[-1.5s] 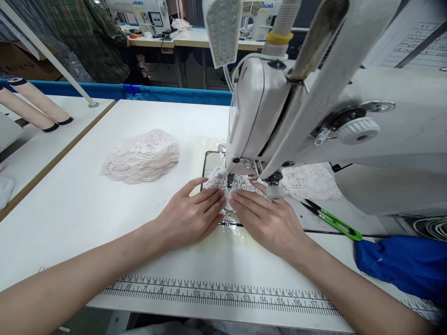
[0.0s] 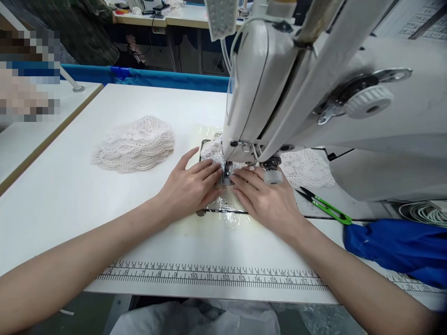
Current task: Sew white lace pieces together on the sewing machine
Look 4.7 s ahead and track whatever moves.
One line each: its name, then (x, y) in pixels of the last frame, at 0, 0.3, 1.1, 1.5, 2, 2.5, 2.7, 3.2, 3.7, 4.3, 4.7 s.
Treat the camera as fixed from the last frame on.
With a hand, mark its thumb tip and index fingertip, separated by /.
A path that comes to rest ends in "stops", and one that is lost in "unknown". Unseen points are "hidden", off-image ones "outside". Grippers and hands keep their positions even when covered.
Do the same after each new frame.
white lace piece: (220, 160) (216, 154) (210, 206) (213, 207) (216, 210) (217, 212) (217, 215) (221, 226) (215, 202) (213, 189) (212, 181)
left hand: (224, 188)/(226, 173) (219, 183)/(218, 167) (209, 188)/(208, 187) (199, 193)/(220, 189) (212, 198)/(205, 214) (209, 197)/(205, 215) (216, 202)/(213, 213) (221, 215)/(231, 215) (215, 199)/(217, 180) (227, 215)/(230, 194) (226, 207)/(232, 188)
right hand: (236, 187)/(233, 177) (244, 185)/(237, 176) (227, 206)/(230, 210) (228, 204)/(229, 197) (234, 200)/(232, 198) (239, 203)/(228, 204) (237, 207)/(229, 210) (239, 229)/(233, 233) (229, 192)/(227, 197) (240, 184)/(230, 177) (262, 181)/(250, 173)

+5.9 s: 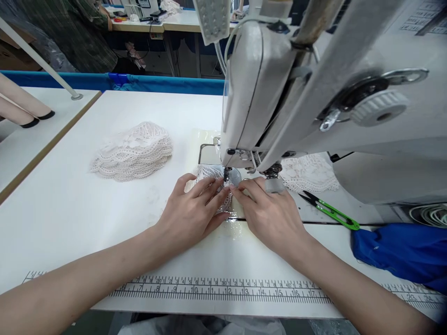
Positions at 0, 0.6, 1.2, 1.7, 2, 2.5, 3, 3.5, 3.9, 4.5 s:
white lace piece: (217, 183) (217, 182) (217, 184) (223, 185) (224, 186) (217, 182) (216, 180) (215, 176) (215, 174) (212, 168)
left hand: (228, 208)/(234, 188) (229, 205)/(231, 185) (200, 202)/(210, 204) (215, 180)/(225, 181) (226, 184)/(223, 194) (220, 201)/(228, 195) (219, 198)/(229, 193) (221, 203)/(229, 194) (220, 203)/(229, 195) (224, 202)/(229, 187)
right hand: (251, 195)/(234, 187) (249, 194)/(234, 185) (234, 198)/(229, 196) (241, 185)/(237, 187) (239, 185)/(236, 187) (240, 195)/(235, 199) (244, 192)/(233, 195) (234, 198)/(231, 192) (234, 201)/(231, 195) (236, 194)/(231, 188)

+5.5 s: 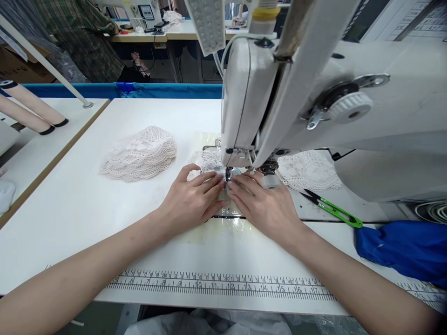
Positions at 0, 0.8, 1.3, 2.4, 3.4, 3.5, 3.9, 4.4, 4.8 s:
white lace piece: (213, 164) (219, 213) (237, 191) (239, 185) (238, 181) (238, 181) (239, 181) (238, 177) (237, 175)
left hand: (226, 198)/(227, 185) (212, 190)/(215, 188) (213, 192)/(230, 187) (217, 194)/(230, 189) (217, 195)/(228, 194) (216, 194)/(228, 191) (214, 193)/(224, 190) (213, 188)/(224, 182) (213, 186)/(224, 177)
right hand: (235, 191)/(232, 184) (235, 201)/(230, 199) (246, 198)/(230, 194) (247, 193)/(236, 191) (247, 196)/(233, 197) (247, 195)/(233, 194) (247, 195)/(233, 194) (247, 193)/(232, 190) (249, 191)/(231, 186)

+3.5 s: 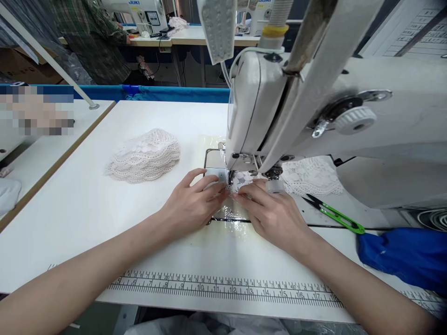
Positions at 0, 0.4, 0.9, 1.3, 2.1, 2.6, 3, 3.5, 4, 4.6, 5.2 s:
white lace piece: (242, 185) (243, 185) (242, 180) (242, 178) (238, 177) (225, 218) (209, 262) (153, 214) (152, 148) (145, 151) (145, 151)
white lace piece: (312, 176) (312, 176) (312, 176) (312, 176) (312, 176) (312, 176) (312, 176) (312, 176) (312, 176) (312, 176) (263, 188)
left hand: (219, 198)/(232, 195) (217, 196)/(228, 193) (217, 192)/(227, 186) (217, 189)/(227, 181) (219, 191)/(227, 181) (220, 212)/(213, 201) (193, 298)/(207, 298) (109, 216)/(121, 206) (134, 130)/(135, 134) (171, 184)/(186, 170) (213, 198)/(211, 201)
right hand: (250, 199)/(236, 198) (251, 199)/(236, 198) (250, 196)/(235, 193) (252, 195)/(234, 189) (257, 189)/(243, 181) (241, 224)/(240, 216) (232, 218)/(219, 228) (168, 211)/(146, 192) (172, 145)/(166, 129) (265, 211)/(252, 211) (254, 202)/(253, 211)

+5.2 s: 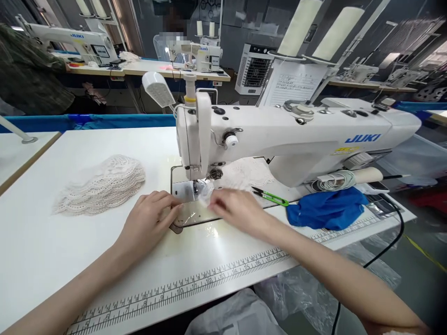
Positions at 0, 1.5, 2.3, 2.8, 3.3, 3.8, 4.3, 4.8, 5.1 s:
white lace piece: (218, 189) (188, 239) (199, 248) (205, 226) (202, 217) (202, 213) (202, 212) (199, 201) (196, 200)
left hand: (180, 207)/(180, 210) (183, 214)/(182, 220) (198, 224)/(192, 230) (194, 219)/(200, 211) (197, 213)/(199, 201) (198, 212)/(198, 199) (197, 211)/(198, 198) (196, 219)/(194, 208) (187, 216)/(188, 220)
right hand: (214, 201)/(215, 209) (201, 216)/(194, 219) (202, 221)/(197, 225) (200, 199)/(200, 201) (208, 200)/(204, 196) (206, 197)/(203, 190) (207, 197)/(203, 190) (210, 208)/(209, 205) (213, 209)/(215, 217)

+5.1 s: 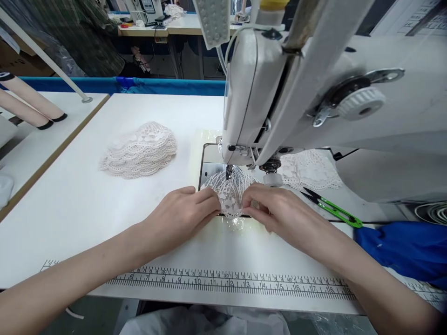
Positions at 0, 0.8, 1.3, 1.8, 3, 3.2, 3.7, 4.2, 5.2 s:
white lace piece: (230, 190) (233, 188) (231, 193) (234, 186) (229, 185) (229, 185) (225, 174) (224, 168) (223, 160)
left hand: (216, 206)/(216, 210) (229, 196)/(211, 212) (219, 211)/(232, 203) (222, 199)/(232, 191) (226, 210)/(232, 194) (226, 209)/(232, 192) (226, 202)/(232, 185) (224, 201)/(228, 187) (223, 193)/(223, 174)
right hand: (249, 205)/(249, 215) (249, 194)/(238, 195) (250, 203)/(240, 210) (252, 192)/(238, 194) (241, 194)/(233, 196) (241, 193)/(232, 193) (239, 189)/(232, 183) (237, 194)/(234, 187) (242, 187)/(236, 179)

